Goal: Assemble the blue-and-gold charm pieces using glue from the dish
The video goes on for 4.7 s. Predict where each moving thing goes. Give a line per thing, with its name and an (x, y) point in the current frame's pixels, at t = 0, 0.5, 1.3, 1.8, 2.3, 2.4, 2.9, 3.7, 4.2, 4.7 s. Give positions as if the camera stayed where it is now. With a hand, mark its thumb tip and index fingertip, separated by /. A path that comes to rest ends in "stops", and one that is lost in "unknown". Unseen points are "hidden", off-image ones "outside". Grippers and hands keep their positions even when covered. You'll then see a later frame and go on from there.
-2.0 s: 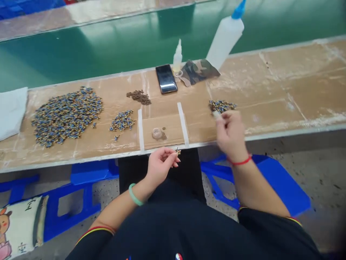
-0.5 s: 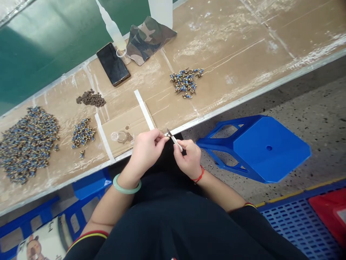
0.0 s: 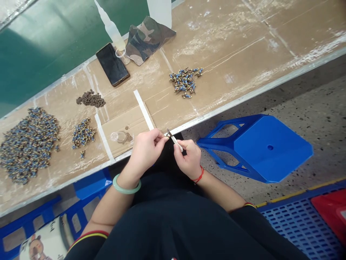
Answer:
small white-handled knife: (175, 141) (174, 140) (177, 143) (176, 147) (161, 77) (153, 80) (153, 80) (153, 80) (171, 69) (170, 74)
blue-and-gold charm: (167, 135) (167, 134) (161, 149) (162, 161) (137, 143) (132, 146) (127, 152) (162, 119) hidden hidden
left hand: (165, 138)/(163, 145) (165, 137)/(163, 144) (159, 150)/(153, 150) (158, 163)/(154, 161) (132, 148)/(138, 150) (127, 152)/(133, 153) (126, 160)/(131, 165) (109, 151)/(123, 149) (103, 155)/(106, 152) (115, 144)/(117, 146)
right hand: (176, 145)/(174, 145) (175, 145)/(174, 147) (178, 150)/(177, 144) (178, 154)/(176, 147) (166, 93)/(163, 79) (157, 104)/(151, 98) (133, 155)/(118, 158) (162, 121)/(157, 118) (174, 82)/(177, 86) (169, 70)/(172, 74)

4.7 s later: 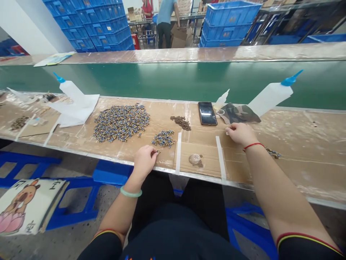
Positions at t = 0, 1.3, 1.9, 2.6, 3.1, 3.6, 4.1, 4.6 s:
small white-handled knife: (228, 132) (233, 122) (236, 121) stops
blue-and-gold charm: hidden hidden (224, 143) (244, 147) (240, 141) (212, 140) (210, 142) (211, 159)
tiny brown charm part: hidden hidden hidden (217, 171) (206, 163) (196, 155) (185, 147) (185, 149)
left hand: (155, 153)/(156, 155) (172, 119)/(168, 119) (209, 168)/(202, 171) (221, 175)/(214, 173) (226, 179)/(221, 178) (193, 152)/(193, 156) (186, 147)/(187, 152) (185, 149)/(186, 154)
right hand: (227, 129)/(228, 133) (234, 124)/(233, 129) (219, 145)/(214, 143) (244, 147)/(233, 147) (242, 142)/(229, 146) (214, 141)/(204, 141) (213, 147)/(217, 138) (215, 160)/(209, 158)

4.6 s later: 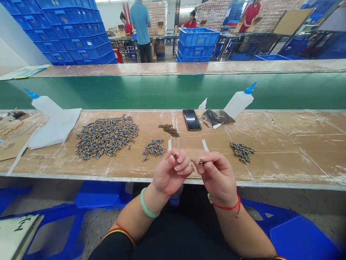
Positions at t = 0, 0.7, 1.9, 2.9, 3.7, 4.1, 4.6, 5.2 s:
blue-and-gold charm: (201, 163) (200, 165) (198, 171) (197, 169) (197, 168) (197, 169) (201, 168) (198, 181)
tiny brown charm part: (176, 157) hidden (179, 183) (178, 182) (178, 182) (178, 182) (179, 178) (192, 181)
left hand: (176, 157)/(177, 162) (170, 163)/(169, 161) (179, 186)/(177, 182) (178, 183)/(178, 182) (178, 183)/(177, 181) (178, 183)/(177, 182) (179, 179)/(179, 178) (193, 188)/(192, 181)
right hand: (204, 163)/(199, 162) (202, 165)/(203, 165) (202, 170)/(197, 174) (201, 168)/(196, 173) (201, 167)/(196, 172) (201, 167)/(196, 172) (203, 168)/(198, 171) (202, 178)/(200, 177)

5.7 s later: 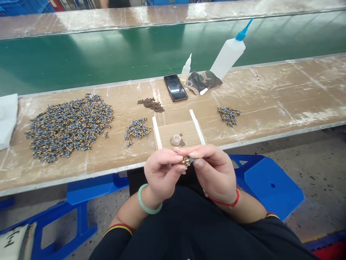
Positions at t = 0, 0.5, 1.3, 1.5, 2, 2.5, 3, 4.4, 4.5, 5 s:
blue-and-gold charm: (188, 161) (179, 163) (173, 159) (175, 156) (177, 149) (187, 139) (185, 139) (190, 135) (190, 135) (204, 122)
tiny brown charm part: (183, 162) (176, 163) hidden hidden hidden hidden hidden hidden hidden hidden
left hand: (183, 168)/(181, 162) (175, 167)/(174, 164) (173, 163)/(173, 162) (171, 162)/(174, 158) (174, 156)/(177, 148) (182, 153)/(178, 131) (181, 156)/(178, 133) (182, 156)/(182, 129) (182, 156)/(183, 129) (179, 151)/(176, 127)
right hand: (194, 161)/(193, 158) (185, 163)/(182, 162) (177, 164)/(175, 163) (178, 159)/(174, 159) (180, 150)/(177, 149) (188, 142)/(193, 140) (185, 143)/(187, 142) (198, 143)/(189, 143) (199, 143)/(190, 144) (208, 129)/(208, 125)

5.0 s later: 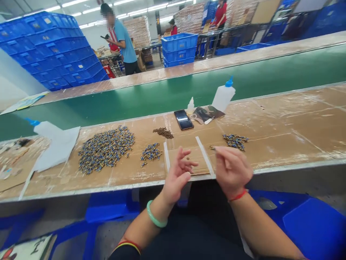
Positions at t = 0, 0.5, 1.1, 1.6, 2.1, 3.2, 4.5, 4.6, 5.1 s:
blue-and-gold charm: (143, 163) (145, 165) (185, 172) (187, 175) (190, 177) (207, 159) (208, 158) (208, 156) (207, 151)
left hand: (187, 174)/(184, 152) (142, 168)/(142, 170) (184, 175)/(180, 178) (190, 176)/(183, 180) (187, 178)/(182, 192) (160, 143)/(162, 145) (163, 144)/(163, 148) (163, 141)/(163, 144) (170, 141)/(167, 144)

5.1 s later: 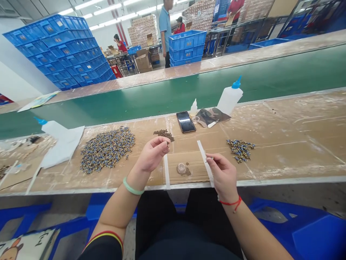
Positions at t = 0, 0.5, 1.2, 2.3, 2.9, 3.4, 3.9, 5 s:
blue-and-gold charm: (208, 157) (191, 147) (224, 148) (205, 157) (193, 167) (197, 171) (197, 169) (191, 190)
tiny brown charm part: (168, 142) (188, 164) (209, 178) (176, 167) (160, 174) (169, 179) (171, 178) (187, 190)
left hand: (169, 144)/(167, 146) (186, 163)/(188, 164) (210, 177)/(208, 178) (174, 168)/(177, 171) (160, 174)/(162, 176) (168, 179)/(170, 180) (170, 180)/(171, 181) (188, 198)/(185, 195)
right hand: (206, 157)/(203, 157) (193, 140)/(186, 139) (228, 152)/(223, 145) (205, 155)/(203, 152) (191, 168)/(192, 169) (197, 170)/(197, 170) (197, 170)/(198, 172) (192, 192)/(189, 189)

